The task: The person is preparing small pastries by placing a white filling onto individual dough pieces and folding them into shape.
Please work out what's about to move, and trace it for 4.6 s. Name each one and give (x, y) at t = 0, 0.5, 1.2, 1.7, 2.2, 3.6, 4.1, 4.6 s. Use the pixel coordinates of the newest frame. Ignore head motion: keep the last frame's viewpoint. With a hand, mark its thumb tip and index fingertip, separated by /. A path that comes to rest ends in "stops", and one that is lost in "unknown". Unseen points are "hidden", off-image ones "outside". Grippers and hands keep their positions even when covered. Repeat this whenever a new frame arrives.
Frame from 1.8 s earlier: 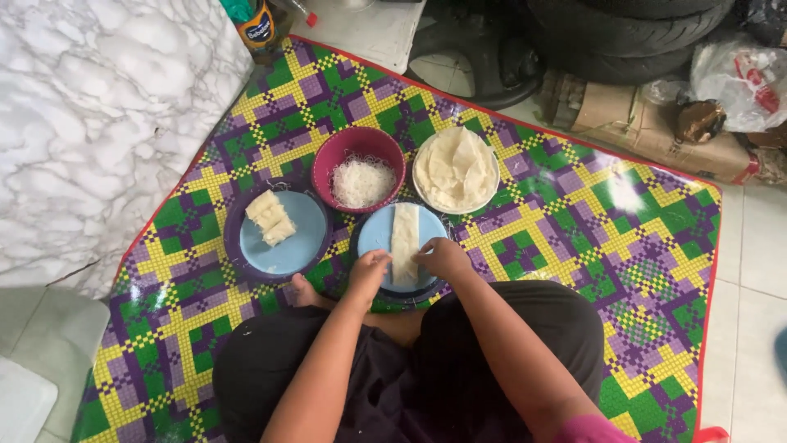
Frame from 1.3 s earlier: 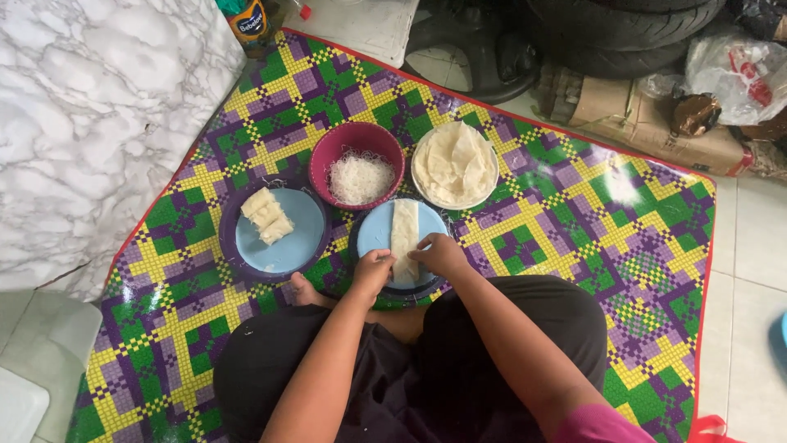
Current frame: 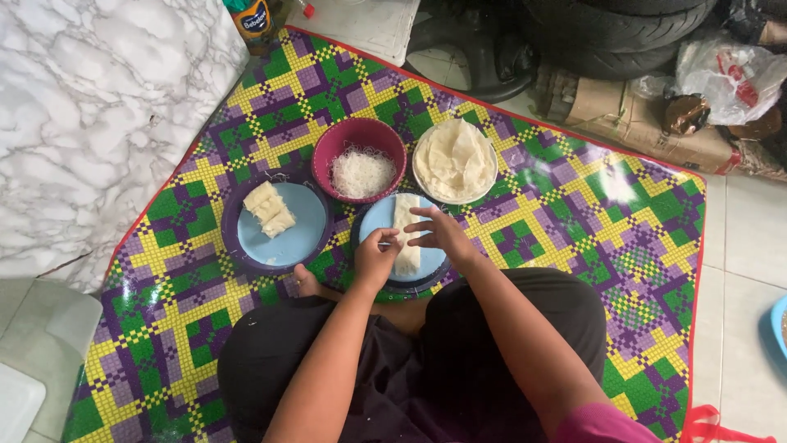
left hand: (401, 246)/(398, 235) (395, 246)/(393, 237) (404, 251)/(381, 213) (395, 253)/(388, 243) (395, 264)/(398, 270) (404, 264)/(401, 261) (406, 259)/(404, 257) (404, 256)/(399, 254)
right hand: (434, 205)/(411, 208) (415, 225)/(413, 197) (456, 195)/(427, 187) (422, 246)/(417, 196) (423, 249)/(412, 234) (431, 266)/(412, 248) (430, 268)/(412, 249) (428, 274)/(411, 251)

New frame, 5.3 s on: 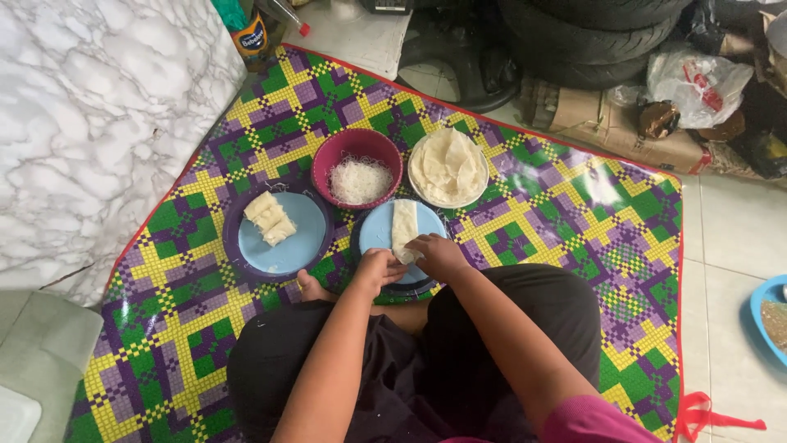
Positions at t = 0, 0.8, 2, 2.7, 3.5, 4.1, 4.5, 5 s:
right hand: (420, 261)/(408, 245) (417, 259)/(409, 250) (412, 251)/(418, 234) (414, 248)/(413, 243) (417, 242)/(416, 239) (419, 246)/(412, 242) (415, 248)/(412, 242) (413, 249)/(411, 245)

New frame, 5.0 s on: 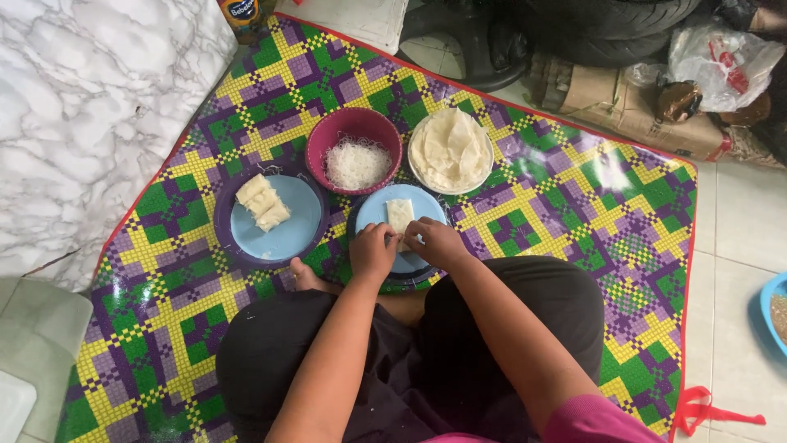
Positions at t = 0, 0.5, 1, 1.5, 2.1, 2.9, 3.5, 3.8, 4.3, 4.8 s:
left hand: (396, 238)/(392, 238) (394, 246)/(400, 237) (395, 248)/(398, 239) (394, 245)/(397, 236) (398, 249)/(396, 235) (398, 257)/(400, 238) stops

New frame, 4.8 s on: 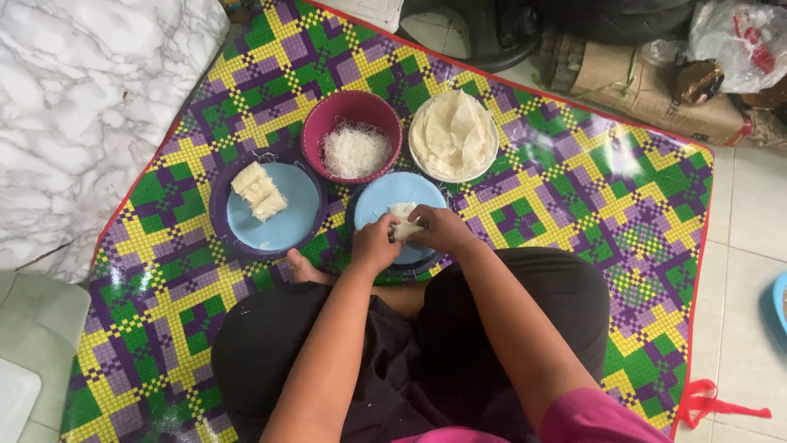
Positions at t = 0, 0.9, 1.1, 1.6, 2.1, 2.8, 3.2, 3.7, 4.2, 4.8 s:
left hand: (398, 242)/(398, 226) (400, 237)/(399, 228) (400, 237)/(398, 228) (401, 235)/(397, 230) (399, 234)/(396, 228) (394, 224)/(392, 215) (404, 244)/(404, 227) (400, 239)/(402, 222) (400, 237)/(399, 224) (398, 233)/(395, 225)

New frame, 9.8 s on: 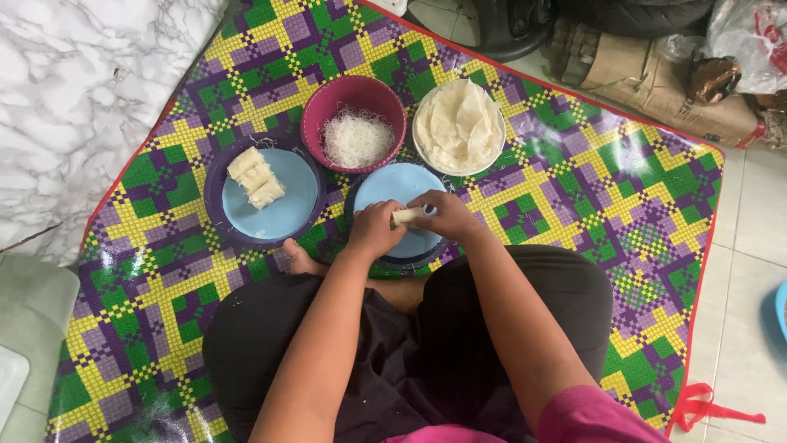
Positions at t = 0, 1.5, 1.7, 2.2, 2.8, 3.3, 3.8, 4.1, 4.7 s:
white filled pastry wrapper: (406, 215) (393, 191) (391, 191) (389, 191) (389, 193) (392, 195) (400, 199) (402, 201) (406, 204)
left hand: (404, 226)/(402, 214) (397, 199)/(384, 187) (401, 198)/(384, 190) (392, 198)/(377, 188) (383, 197)/(378, 185) (384, 200)/(383, 181) (396, 208)/(395, 186) (403, 210)/(400, 187) (407, 214)/(402, 192)
right hand: (413, 221)/(409, 206) (435, 181)/(429, 174) (408, 197)/(411, 180) (426, 190)/(420, 188) (425, 201)/(421, 189) (427, 199)/(420, 185) (418, 203)/(411, 186) (422, 200)/(413, 191) (423, 198)/(415, 193)

